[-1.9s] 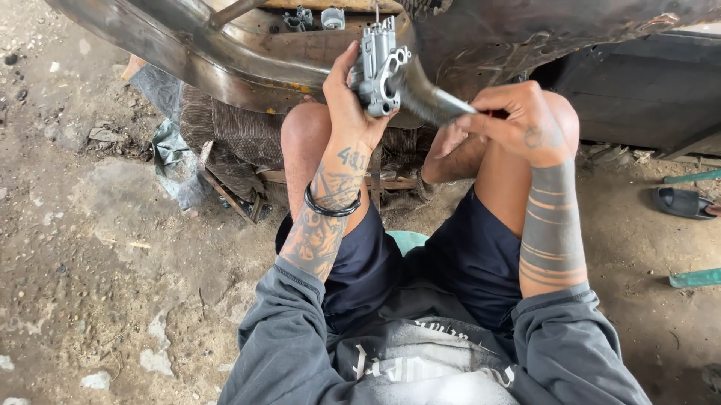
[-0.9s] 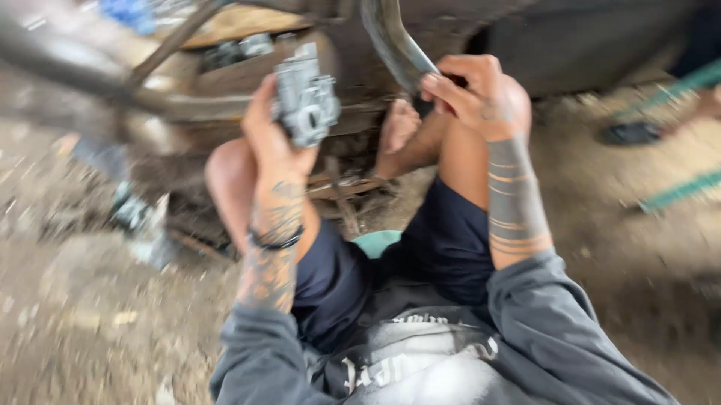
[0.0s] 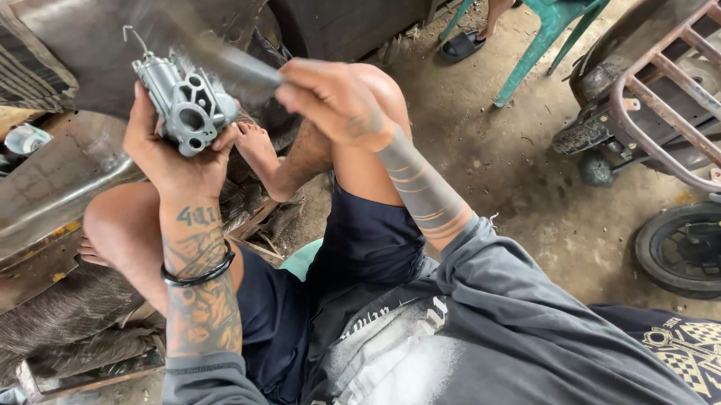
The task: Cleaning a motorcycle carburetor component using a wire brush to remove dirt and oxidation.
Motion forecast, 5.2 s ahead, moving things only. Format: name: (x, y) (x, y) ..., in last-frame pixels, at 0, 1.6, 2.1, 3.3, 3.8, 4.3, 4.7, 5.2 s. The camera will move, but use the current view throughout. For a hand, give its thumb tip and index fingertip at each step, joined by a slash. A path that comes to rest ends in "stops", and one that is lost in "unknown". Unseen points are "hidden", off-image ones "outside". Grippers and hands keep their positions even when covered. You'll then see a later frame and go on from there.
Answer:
silver metal carburetor body: (186, 104) outside (77, 333) (107, 266) (111, 252) (102, 272) (111, 267) (109, 268)
wire brush with curved metal handle: (239, 65) hidden (161, 283) (173, 217) (127, 163) (178, 202) (187, 208) (177, 193)
left hand: (141, 89)/(189, 80) outside outside/(21, 311) (37, 283)/(52, 238) (34, 268)/(55, 223) (23, 292)/(49, 242) (38, 284)/(58, 240) (40, 285)/(67, 245)

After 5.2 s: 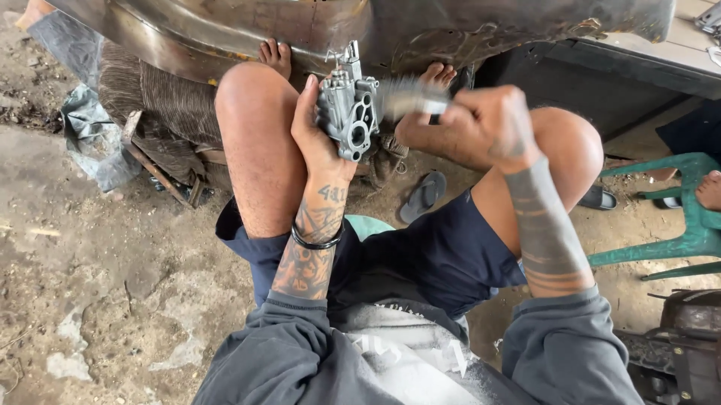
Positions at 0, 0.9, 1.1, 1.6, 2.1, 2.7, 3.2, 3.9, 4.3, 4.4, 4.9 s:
wire brush with curved metal handle: (421, 104) (399, 131) (391, 163) (410, 136) (417, 109) (405, 144) (394, 149) (403, 120) (398, 136) (408, 118) (409, 119)
right hand: (437, 120)/(471, 130) (422, 140)/(434, 135) (420, 151)/(431, 156) (433, 143)/(461, 147) (427, 126)/(462, 136) (415, 154)/(453, 154) (418, 137)/(428, 151) (419, 136)/(446, 150) (418, 139)/(455, 151) (419, 136)/(441, 146) (421, 140)/(434, 149)

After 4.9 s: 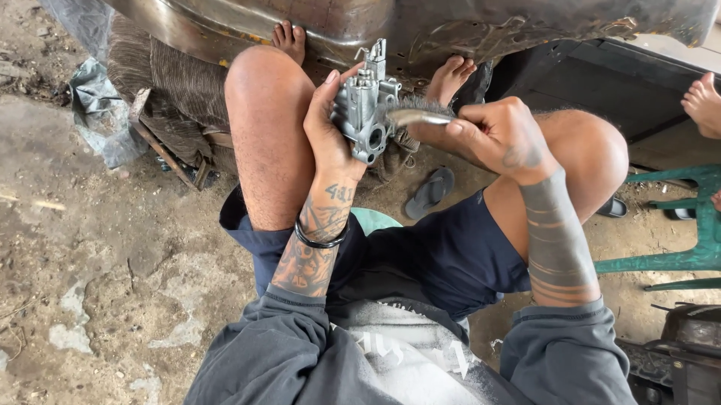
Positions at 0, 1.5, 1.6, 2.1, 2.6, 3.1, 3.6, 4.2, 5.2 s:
wire brush with curved metal handle: (428, 115) (410, 148) (414, 137) (426, 132) (434, 125) (435, 124) (436, 115) (414, 164) (419, 155)
right hand: (440, 138)/(452, 147) (435, 145)/(461, 158) (436, 149)/(459, 158) (441, 147)/(459, 153) (443, 148)/(470, 156) (442, 155)/(463, 155) (443, 148)/(471, 153) (431, 160)/(457, 170) (436, 160)/(472, 167)

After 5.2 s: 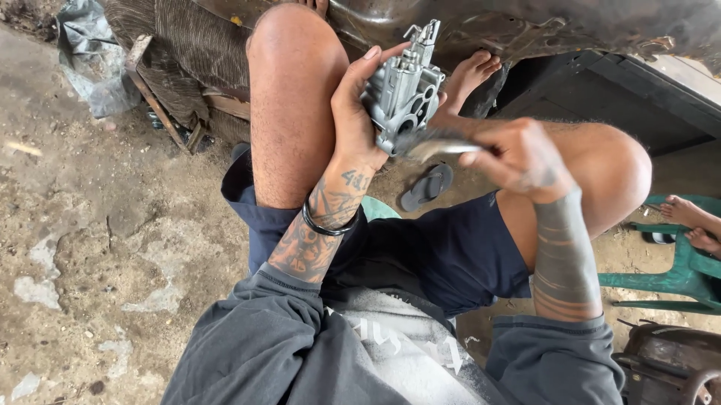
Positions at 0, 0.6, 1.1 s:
wire brush with curved metal handle: (446, 145) (455, 124) (444, 148)
right hand: (466, 153)/(498, 165) (472, 140)/(507, 154) (466, 152)/(478, 153)

